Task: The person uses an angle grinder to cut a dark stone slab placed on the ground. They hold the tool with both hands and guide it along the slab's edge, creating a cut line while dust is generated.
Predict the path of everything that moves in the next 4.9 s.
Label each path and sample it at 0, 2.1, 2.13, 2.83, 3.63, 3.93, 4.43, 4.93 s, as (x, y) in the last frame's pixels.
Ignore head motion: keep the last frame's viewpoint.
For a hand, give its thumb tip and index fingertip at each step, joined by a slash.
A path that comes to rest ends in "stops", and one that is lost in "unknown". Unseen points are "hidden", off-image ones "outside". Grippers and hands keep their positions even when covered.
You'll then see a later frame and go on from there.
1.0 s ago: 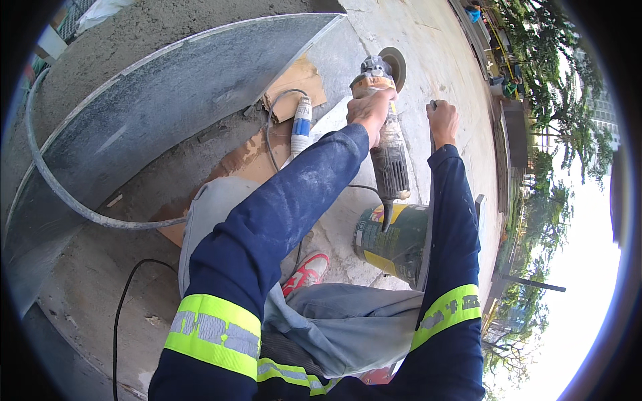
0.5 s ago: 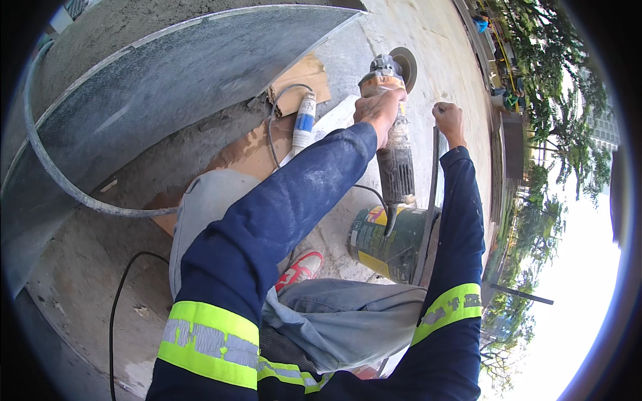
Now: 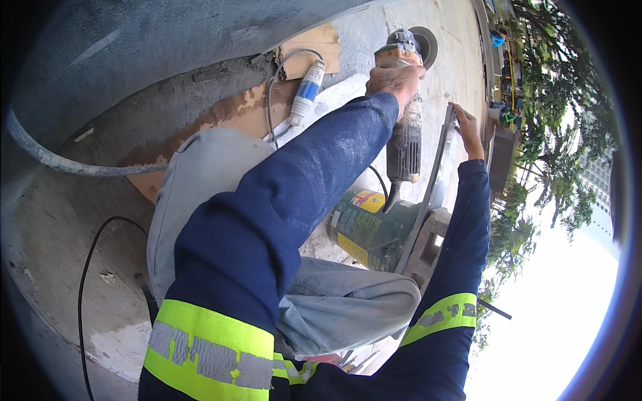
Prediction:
angle grinder: (404, 115) (404, 120) (404, 121) (404, 117) (403, 118) (404, 116) (393, 115) (379, 103)
left hand: (420, 78)/(390, 81) (419, 86)/(388, 89) (420, 86)/(389, 90) (420, 82)/(389, 88) (415, 82)/(384, 88) (414, 80)/(385, 83) (407, 78)/(372, 85) (397, 69)/(391, 74)
right hand: (455, 105)/(450, 102) (448, 114)/(453, 103) (448, 115)/(454, 103) (448, 108)/(450, 107) (448, 106)/(450, 105) (456, 96)/(455, 106) (448, 108)/(448, 103) (441, 104)/(450, 100)

